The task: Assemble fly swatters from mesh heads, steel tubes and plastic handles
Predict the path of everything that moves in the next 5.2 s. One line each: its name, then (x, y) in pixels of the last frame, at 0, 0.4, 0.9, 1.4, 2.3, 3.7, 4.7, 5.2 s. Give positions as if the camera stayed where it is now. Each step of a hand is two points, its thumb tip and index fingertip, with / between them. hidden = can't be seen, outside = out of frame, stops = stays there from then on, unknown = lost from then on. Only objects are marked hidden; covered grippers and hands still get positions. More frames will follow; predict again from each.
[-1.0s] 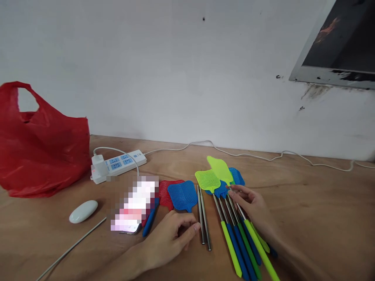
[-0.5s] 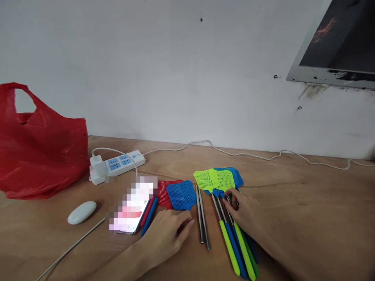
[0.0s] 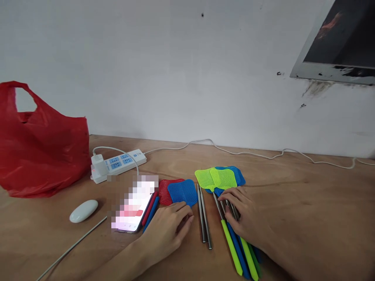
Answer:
blue plastic handle: (151, 213) (151, 213) (151, 213) hidden hidden (181, 211) (188, 219) (199, 224)
steel telescopic tube: (206, 219) (206, 219) (206, 219) (206, 219) (206, 219) (225, 204) (228, 205) (230, 206)
left hand: (191, 217)/(192, 225) (191, 219)/(192, 225) (183, 210)/(189, 201) (184, 217)/(187, 204) (185, 213)/(190, 204) (187, 214)/(192, 211) (198, 219)/(199, 218) (203, 222)/(202, 226)
right hand: (229, 207)/(221, 205) (237, 217)/(239, 224) (228, 216)/(223, 218) (218, 220)/(212, 223) (216, 224)/(203, 219) (224, 203)/(226, 195) (219, 206)/(218, 205) (222, 204)/(214, 209)

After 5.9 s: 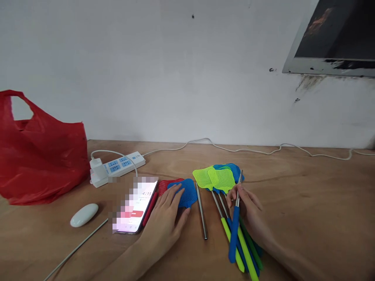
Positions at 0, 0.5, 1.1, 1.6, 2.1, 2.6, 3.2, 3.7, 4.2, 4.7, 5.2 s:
blue plastic handle: (234, 233) (255, 249) (259, 249) (262, 255) (263, 256) (262, 255) (273, 259) (270, 261) (272, 261) (277, 258) (269, 262)
steel telescopic tube: (239, 189) (232, 198) (225, 204) (220, 218) (219, 218) (220, 218) (219, 217) (220, 218) (222, 220) (224, 219) (223, 223)
left hand: (188, 208)/(189, 192) (187, 213)/(182, 193) (188, 203)/(180, 183) (188, 201)/(180, 184) (187, 199)/(179, 184) (188, 201)/(179, 183) (189, 202)/(179, 184) (189, 202)/(177, 184) (190, 207)/(180, 188) (184, 199)/(180, 187) (183, 200)/(174, 194)
right hand: (238, 184)/(232, 201) (229, 190)/(225, 208) (219, 195)/(210, 200) (214, 212)/(205, 219) (214, 212)/(207, 220) (213, 215)/(209, 217) (213, 218)/(216, 216) (211, 220)/(216, 219) (211, 217)/(215, 222) (214, 216)/(219, 220) (212, 220)/(216, 220)

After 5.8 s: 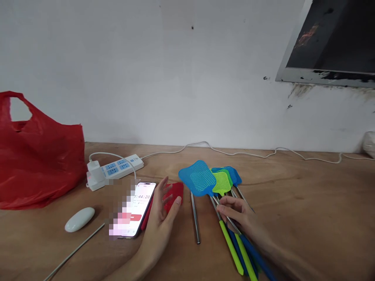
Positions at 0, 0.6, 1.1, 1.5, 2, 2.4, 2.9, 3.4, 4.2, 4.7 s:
blue mesh swatter head: (197, 178) (242, 182) (241, 186) (243, 185) (244, 174) (249, 173) (237, 182) (237, 182) (238, 185) (241, 182)
blue plastic handle: (257, 257) (188, 242) (188, 246) (187, 247) (185, 247) (183, 239) (181, 237) (182, 237) (179, 236) (179, 238)
steel telescopic tube: (225, 215) (216, 210) (212, 218) (213, 216) (216, 210) (217, 206) (208, 212) (209, 212) (207, 215) (209, 211)
left hand: (179, 196)/(171, 181) (204, 225)/(196, 245) (210, 232)/(196, 249) (210, 231)/(195, 250) (207, 230)/(195, 250) (204, 227)/(197, 249) (203, 227)/(196, 248) (203, 227)/(195, 247) (203, 226)/(195, 250) (202, 222)/(200, 248)
right hand: (216, 206)/(220, 212) (226, 192)/(223, 199) (222, 201)/(230, 212) (226, 197)/(232, 206) (238, 183)/(235, 192) (240, 183)/(240, 190) (225, 197)/(231, 214) (226, 196)/(231, 214) (228, 195)/(232, 210) (219, 201)/(214, 206)

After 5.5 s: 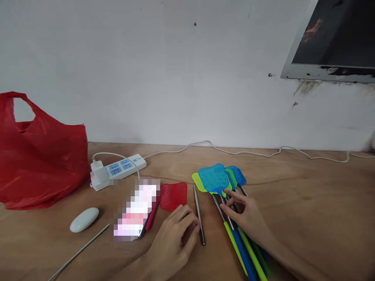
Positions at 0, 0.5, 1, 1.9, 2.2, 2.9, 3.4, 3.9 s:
blue mesh swatter head: (214, 178) (212, 185) stops
blue plastic handle: (244, 254) (252, 262) stops
steel telescopic tube: (199, 215) (199, 215) (199, 215) (207, 214) (207, 214) (214, 216) (217, 212) (232, 198)
red mesh swatter head: (173, 195) (173, 195) (173, 195) (173, 195) (175, 195) (183, 194) stops
red plastic handle: (152, 214) (152, 214) (152, 214) (154, 213) (160, 214) (176, 218) (189, 221) (189, 227)
left hand: (197, 225)/(198, 236) (193, 224)/(197, 215) (188, 220)/(189, 199) (181, 219)/(183, 205) (179, 220)/(182, 206) (176, 217)/(188, 202) (194, 222)/(200, 220) (197, 225)/(199, 230)
right hand: (221, 202)/(220, 190) (229, 203)/(226, 193) (229, 234)/(201, 220) (217, 229)/(218, 233) (221, 228)/(216, 228) (223, 230)/(209, 209) (224, 224)/(213, 204) (232, 191)/(226, 199)

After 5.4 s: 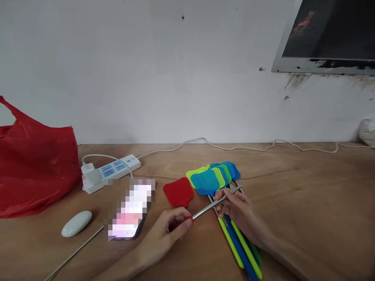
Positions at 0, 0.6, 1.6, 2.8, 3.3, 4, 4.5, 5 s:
steel telescopic tube: (217, 202) (211, 204) (209, 212) (213, 197) (209, 193) (203, 202) (203, 206) (210, 209)
red plastic handle: (180, 226) (178, 224) (181, 231) (182, 225) (179, 220) (179, 228) (179, 233) (185, 234)
left hand: (195, 219)/(192, 228) (194, 218)/(190, 228) (196, 224)/(186, 245) (194, 217)/(191, 237) (190, 212)/(188, 232) (193, 216)/(188, 237) (196, 221)/(189, 242) (201, 226)/(194, 248)
right hand: (226, 190)/(218, 200) (219, 196)/(219, 200) (220, 200)/(221, 204) (233, 183)/(232, 180) (229, 186)/(226, 174) (221, 198)/(213, 188) (220, 198)/(214, 190) (215, 200)/(210, 196)

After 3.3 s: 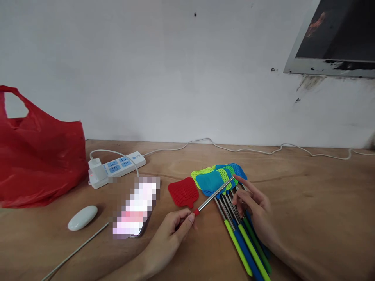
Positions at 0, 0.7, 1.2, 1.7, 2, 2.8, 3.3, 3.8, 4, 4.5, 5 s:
steel telescopic tube: (216, 194) (210, 203) (210, 207) (218, 211) (236, 204) (239, 193) (224, 198) (221, 200) (221, 202) (220, 210) (216, 222)
red mesh swatter head: (183, 192) (183, 192) (183, 192) (183, 192) (183, 192) (191, 205) (191, 211) (189, 212) (189, 214) (186, 202) (182, 198)
red plastic handle: (185, 221) (185, 229) (186, 234) (191, 236) (227, 251) (224, 228) (253, 247) (255, 255) (255, 255) (259, 257) (262, 264)
left hand: (197, 213)/(194, 233) (200, 218)/(194, 239) (204, 223)/(195, 244) (209, 228)/(200, 250) (192, 214)/(196, 208) (189, 219)/(188, 197) (190, 229)/(186, 199) (190, 234)/(186, 201) (191, 239)/(185, 205) (191, 216)/(184, 188) (190, 208)/(181, 186)
right hand: (237, 188)/(234, 176) (230, 200)/(220, 189) (228, 200)/(221, 192) (223, 203)/(217, 198) (237, 189)/(232, 197) (227, 204)/(219, 201) (223, 203)/(213, 202) (221, 208)/(212, 211) (219, 209)/(211, 212) (219, 218)/(211, 216) (218, 232)/(212, 232)

